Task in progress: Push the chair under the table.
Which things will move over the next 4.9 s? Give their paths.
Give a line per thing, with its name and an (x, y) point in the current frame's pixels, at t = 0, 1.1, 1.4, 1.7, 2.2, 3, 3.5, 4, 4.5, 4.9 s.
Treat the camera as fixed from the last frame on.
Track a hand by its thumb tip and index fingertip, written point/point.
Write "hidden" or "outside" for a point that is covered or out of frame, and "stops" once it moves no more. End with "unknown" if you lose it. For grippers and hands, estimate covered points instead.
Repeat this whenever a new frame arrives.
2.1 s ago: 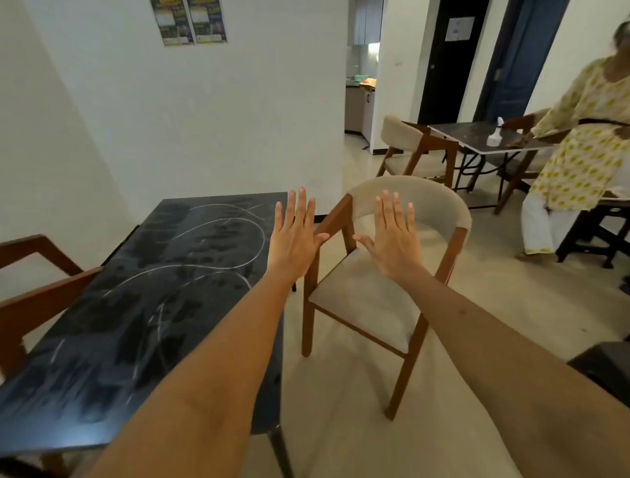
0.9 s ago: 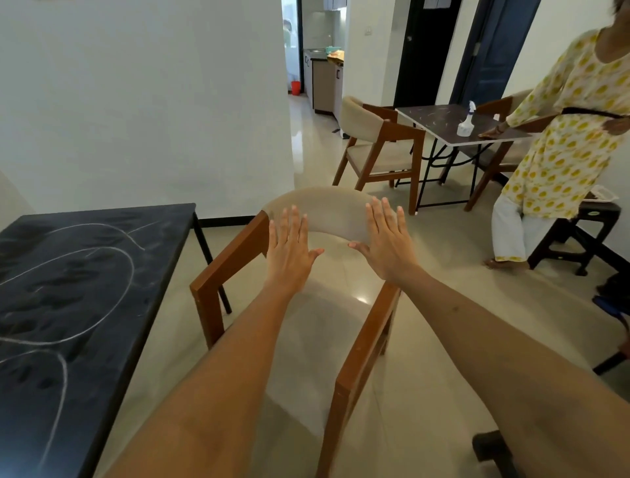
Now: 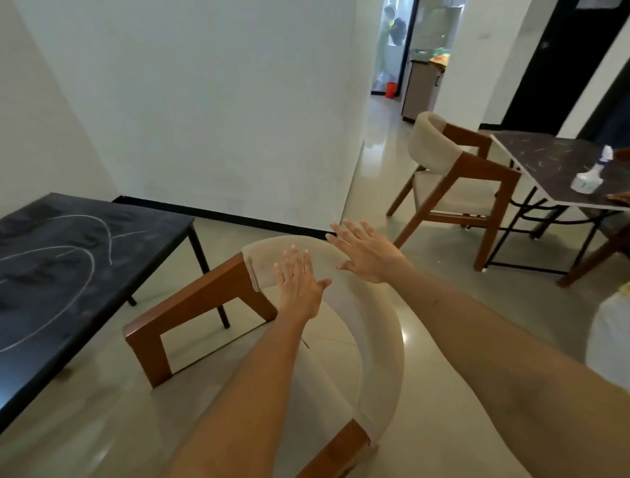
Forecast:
wooden armchair with beige upholstery: (281, 370) (260, 396) (262, 401) (262, 396) (282, 389) (289, 382) (298, 404) (276, 431) (275, 433) (271, 432)
left hand: (329, 276)/(304, 247) (351, 309)/(334, 307) (364, 292)/(356, 311) (395, 306)/(362, 307) (418, 311)/(389, 308) (429, 317)/(391, 305) (456, 390)/(413, 367) outside outside outside
right hand: (336, 262)/(329, 230) (349, 297)/(349, 293) (381, 288)/(349, 293) (375, 284)/(347, 288) (403, 290)/(375, 284) (384, 266)/(359, 267) (418, 308)/(387, 295) (423, 375)/(390, 346) (424, 380)/(382, 351) (414, 384)/(374, 355)

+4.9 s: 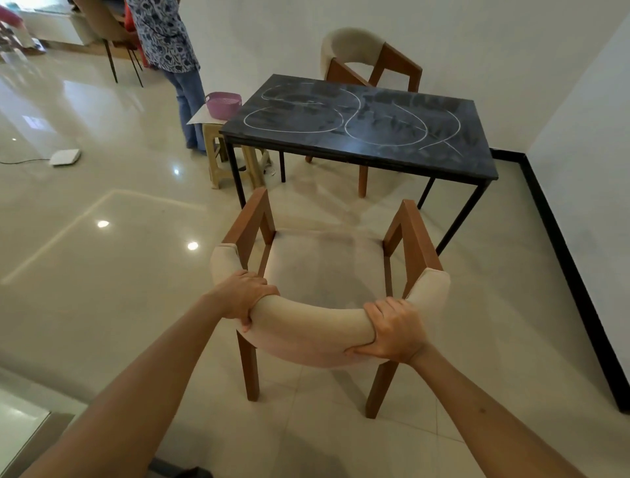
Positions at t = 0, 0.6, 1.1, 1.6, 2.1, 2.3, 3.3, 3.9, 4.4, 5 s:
wooden armchair with beige upholstery: (325, 284) (325, 273) (330, 253) (334, 236) (334, 235) (332, 234) (322, 229) stops
left hand: (251, 328)/(278, 296) (249, 301)/(276, 273) (260, 262)/(283, 241) (269, 231)/(290, 212) (268, 227)/(288, 209) (265, 226)/(286, 208) (376, 163)/(378, 136) (421, 133)/(416, 114) (487, 119)/(480, 101) (514, 97)/(505, 82)
right hand: (344, 344)/(370, 313) (335, 316)/(364, 294) (335, 276)/(362, 260) (335, 241)/(361, 229) (333, 238)/(358, 226) (333, 239)/(359, 227) (412, 167)/(425, 153) (448, 137)/(461, 124) (515, 120)/(524, 107) (535, 94)/(539, 80)

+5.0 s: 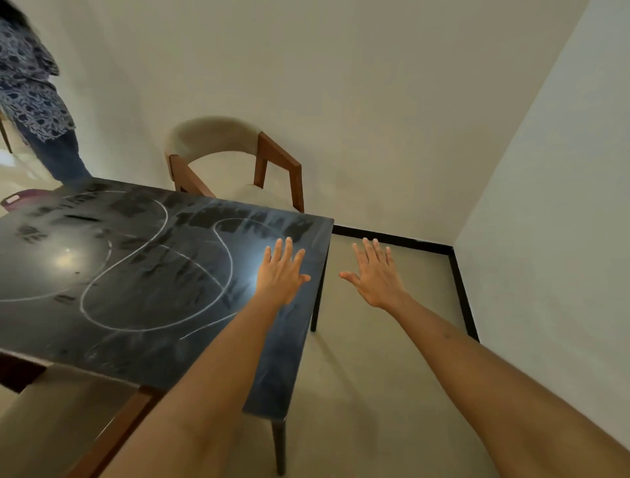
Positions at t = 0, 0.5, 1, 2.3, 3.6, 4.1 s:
left hand: (308, 274)/(300, 244) (344, 212)/(334, 194) (353, 186)/(343, 174) (323, 159)/(310, 156) (290, 161)/(278, 161) (293, 169)/(279, 165)
right hand: (342, 270)/(357, 242) (376, 206)/(382, 187) (373, 181)/(372, 167) (333, 153)/(324, 146) (276, 150)/(262, 146) (281, 149)/(267, 145)

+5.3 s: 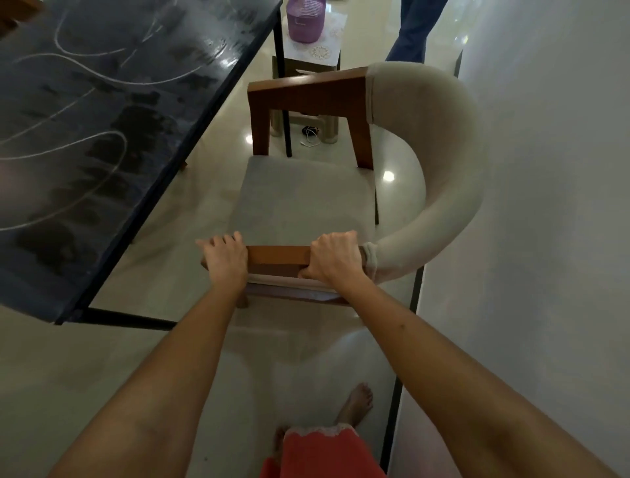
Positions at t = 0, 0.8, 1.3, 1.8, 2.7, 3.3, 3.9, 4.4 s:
wooden armchair with beige upholstery: (330, 192) (330, 191) (331, 192) (319, 177) (320, 186) (319, 192) (309, 195) (306, 198)
left hand: (234, 268)/(233, 249) (279, 237)/(234, 264) (264, 235)/(228, 256) (240, 192)/(219, 206) (267, 195)/(243, 208) (275, 193)/(264, 211) (259, 194)/(245, 211) (261, 189)/(233, 193)
right hand: (301, 273)/(326, 262) (428, 178)/(448, 162) (445, 147)/(481, 111) (419, 104)/(433, 70) (357, 66)/(346, 44) (338, 64)/(334, 44) (326, 64)/(323, 45) (320, 72)/(309, 52)

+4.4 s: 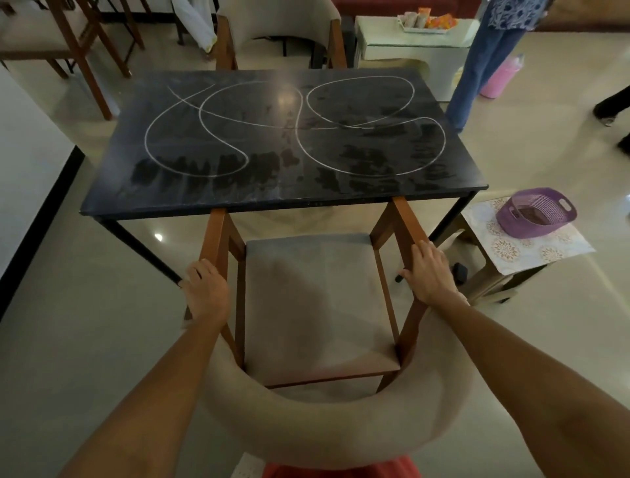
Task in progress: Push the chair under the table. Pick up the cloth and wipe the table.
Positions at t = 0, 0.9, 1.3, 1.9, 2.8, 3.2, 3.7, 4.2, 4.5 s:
left hand: (220, 286)/(197, 266) (379, 244)/(354, 221) (489, 223)/(461, 201) (546, 210)/(522, 190) (607, 197)/(583, 181) (606, 196)/(580, 184) (590, 183)/(566, 180) (593, 187)/(579, 194) (575, 183)/(561, 194)
right hand: (399, 269)/(414, 246) (452, 247)/(466, 221) (529, 234)/(537, 209) (578, 218)/(583, 195) (621, 199)/(609, 178) (616, 194)/(599, 179) (589, 186)/(570, 178) (577, 177)/(562, 181) (568, 183)/(559, 192)

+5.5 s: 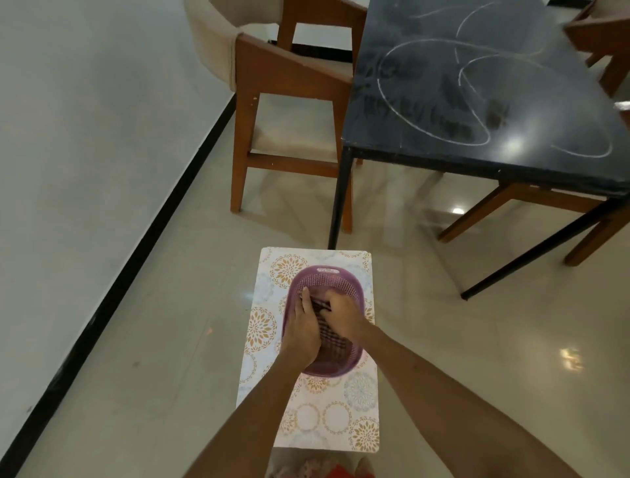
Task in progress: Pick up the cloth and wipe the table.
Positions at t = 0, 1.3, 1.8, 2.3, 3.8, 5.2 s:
brown checkered cloth: (327, 330) (436, 191) (448, 130) (425, 95) (368, 75) (372, 54)
left hand: (319, 321)/(303, 285) (451, 150)/(442, 148) (467, 98)/(458, 94) (432, 61)/(426, 47) (371, 55)/(365, 52) (372, 50)/(363, 49)
right hand: (323, 308)/(317, 296) (496, 173)/(482, 172) (495, 98)/(484, 103) (463, 62)/(451, 63) (379, 48)/(365, 40) (384, 32)/(374, 24)

